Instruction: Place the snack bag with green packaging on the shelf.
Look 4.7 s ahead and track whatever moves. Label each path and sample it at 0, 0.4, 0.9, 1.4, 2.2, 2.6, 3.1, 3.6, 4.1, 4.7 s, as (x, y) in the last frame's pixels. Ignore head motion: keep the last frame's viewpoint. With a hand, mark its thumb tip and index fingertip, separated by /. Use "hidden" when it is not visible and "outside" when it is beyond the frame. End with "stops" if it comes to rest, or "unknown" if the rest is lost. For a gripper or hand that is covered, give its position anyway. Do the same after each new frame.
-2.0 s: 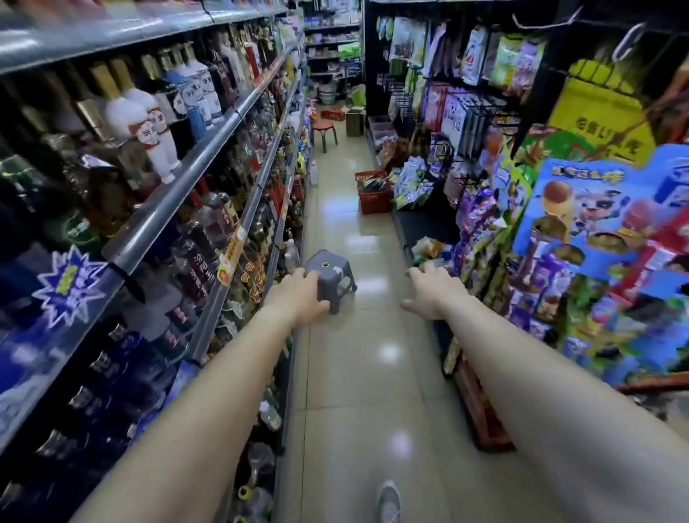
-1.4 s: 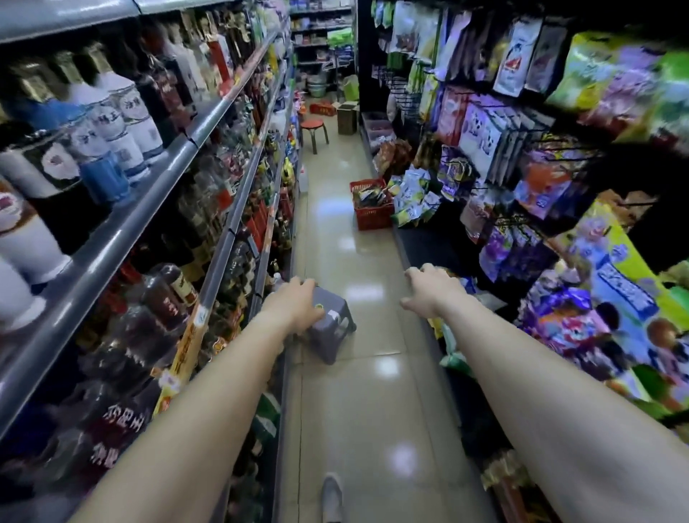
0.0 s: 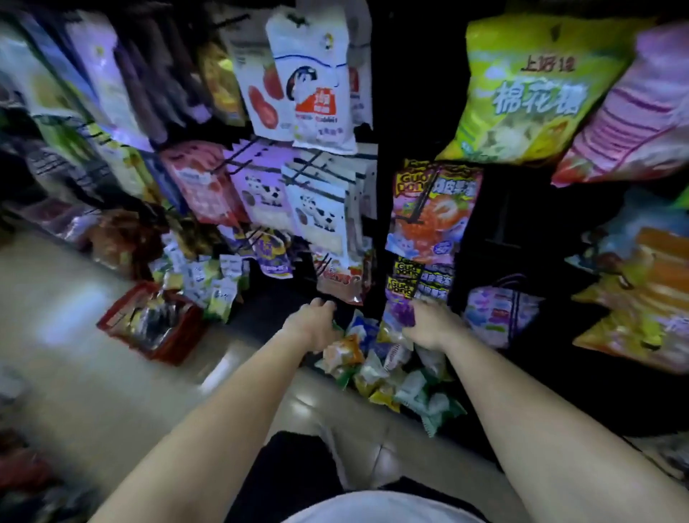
green and white snack bag: (441, 410) (441, 410) (441, 410) (441, 410) (441, 410) (441, 410) (444, 408) (456, 418) (466, 428) (459, 407)
left hand: (343, 332)/(332, 306) (365, 302)/(375, 285) (384, 367)/(395, 352) (421, 407)/(430, 389) (399, 425)/(414, 406) (415, 403)/(428, 390) (417, 400)/(429, 387) (415, 399)/(426, 385) (437, 410)/(454, 390) (454, 409)/(462, 388)
right hand: (400, 330)/(409, 306) (413, 323)/(443, 316) (428, 396)/(459, 393) (448, 436)/(468, 428) (424, 462)/(445, 455) (425, 426)/(439, 425) (442, 426)/(450, 420) (469, 424)/(472, 423) (467, 435)/(479, 423) (466, 428)/(490, 415)

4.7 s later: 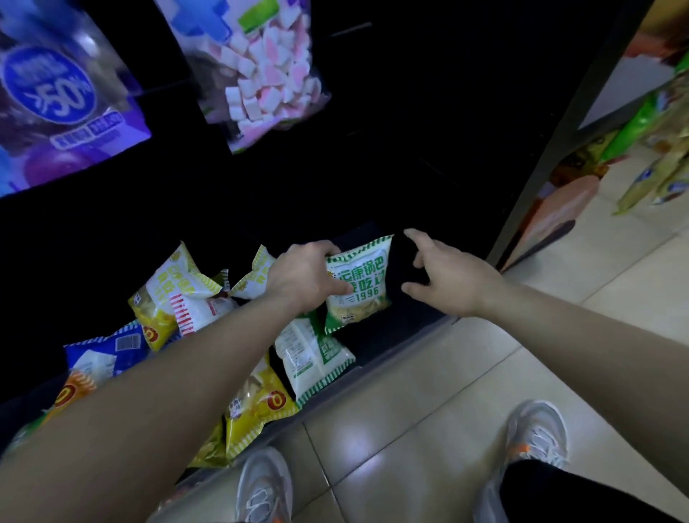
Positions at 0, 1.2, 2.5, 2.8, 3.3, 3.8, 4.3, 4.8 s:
green and white snack bag: (358, 283) (360, 210) (354, 199) stops
green and white snack bag: (311, 355) (311, 355) (301, 346) (303, 335) (325, 326) (334, 329) (368, 244) (380, 227)
left hand: (355, 285)/(333, 247) (351, 202)/(341, 187) (273, 341)/(271, 310) (282, 326)/(277, 300) (294, 316)/(285, 290) (321, 324)/(310, 294) (361, 240)/(342, 212) (369, 219)/(358, 197)
right hand: (398, 284)/(402, 223) (394, 301)/(391, 282) (325, 362)/(317, 328) (320, 323)/(314, 309) (337, 325)/(333, 295) (357, 304)/(355, 272) (392, 303)/(393, 285) (397, 304)/(397, 290)

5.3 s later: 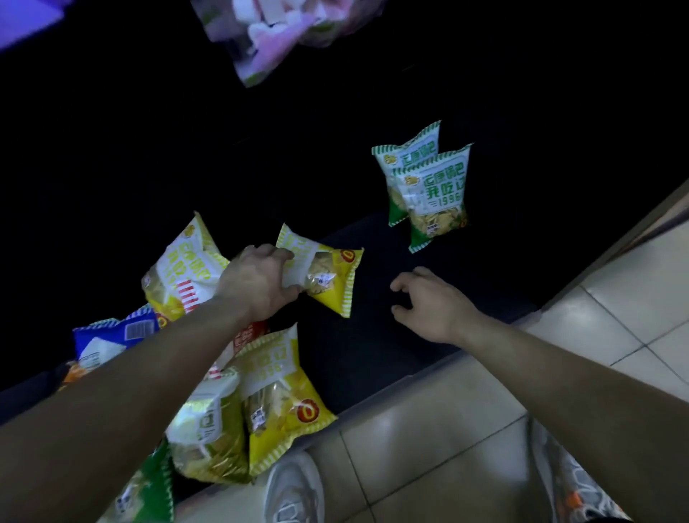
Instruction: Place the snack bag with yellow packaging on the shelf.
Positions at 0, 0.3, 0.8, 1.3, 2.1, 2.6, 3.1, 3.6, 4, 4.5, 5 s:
yellow and white snack bag: (320, 270) (302, 268) (303, 271) (358, 273) (475, 218) (475, 223) (462, 217) stops
yellow and white snack bag: (183, 267) (183, 267) (183, 267) (183, 267) (183, 267) (183, 267) (183, 267) (183, 267) (183, 267) (175, 273) (132, 242)
left hand: (301, 288)/(290, 252) (297, 292)/(293, 258) (283, 288)/(281, 257) (350, 298)/(331, 248) (465, 224)/(446, 185) (466, 222)/(442, 179) (412, 240)/(389, 180) (129, 380)/(104, 304) (111, 366)/(83, 311) (105, 347)/(82, 304) (82, 332)/(50, 291)
right hand: (392, 308)/(392, 283) (334, 276)/(345, 240) (321, 301)/(349, 266) (382, 313)/(386, 261) (469, 321)/(473, 286) (480, 323)/(482, 291) (476, 293)/(478, 250) (259, 359)/(279, 298) (193, 300)/(223, 267) (165, 280)/(209, 260) (136, 261)/(147, 214)

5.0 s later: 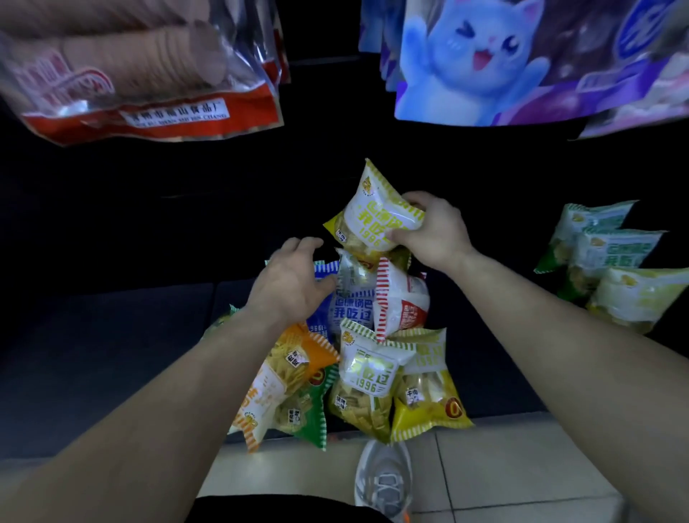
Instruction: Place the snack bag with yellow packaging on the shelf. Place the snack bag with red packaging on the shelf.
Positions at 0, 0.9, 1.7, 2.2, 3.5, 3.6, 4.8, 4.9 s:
yellow and white snack bag: (372, 217) (688, 392) outside (686, 352) (671, 368) stops
red and white snack bag: (402, 300) (402, 300) (402, 300) (402, 300) (456, 314) (452, 313) outside outside
left hand: (336, 273)/(316, 233) (668, 386)/(661, 273) outside/(665, 302) (681, 351)/(653, 299) (399, 313)/(393, 267) (395, 312)/(388, 269) outside/(655, 307) outside/(663, 294)
right hand: (386, 235)/(399, 200) outside outside outside (486, 342)/(471, 289) (476, 340)/(462, 285) outside outside

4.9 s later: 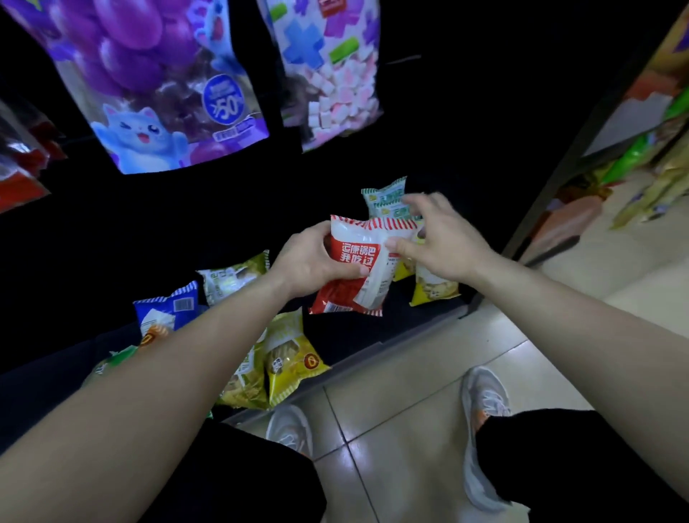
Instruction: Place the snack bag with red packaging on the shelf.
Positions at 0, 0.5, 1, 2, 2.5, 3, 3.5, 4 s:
red and white snack bag: (360, 265) (392, 243) (417, 235) (356, 242) (346, 225) (345, 221) (342, 215) (342, 215)
left hand: (370, 272)/(353, 235) (387, 249)/(376, 214) (380, 244)/(393, 213) (348, 239)/(321, 228) (342, 225)/(326, 215) (340, 220)/(322, 204) (299, 272)/(286, 254) (226, 354)/(223, 322)
right hand: (387, 241)/(402, 202) (397, 246)/(409, 205) (404, 228)/(417, 200) (422, 264)/(421, 241) (407, 279)/(407, 264) (396, 280)/(395, 268) (354, 287)/(351, 272) (294, 357)/(307, 337)

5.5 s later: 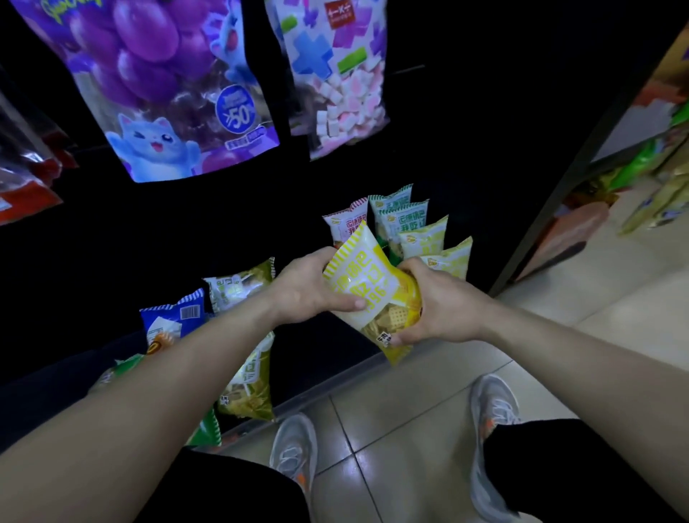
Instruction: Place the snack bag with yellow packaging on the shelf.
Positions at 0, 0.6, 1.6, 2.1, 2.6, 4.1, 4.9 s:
yellow and white snack bag: (372, 291) (359, 261) (370, 253) (365, 245) stops
olive-gold and white snack bag: (249, 383) (249, 383) (249, 383) (249, 383) (241, 374) (374, 326) (384, 270)
left hand: (365, 305)/(351, 269) (366, 264)/(344, 227) (372, 244)/(353, 215) (257, 315)/(242, 278) (174, 361)/(155, 324) (360, 326)/(354, 274) (381, 268)/(365, 245)
right hand: (388, 345)/(395, 270) (439, 305)/(445, 278) (415, 302)/(417, 279) (345, 311)/(345, 281) (243, 364)/(258, 317) (377, 339)/(376, 285) (457, 302)/(461, 275)

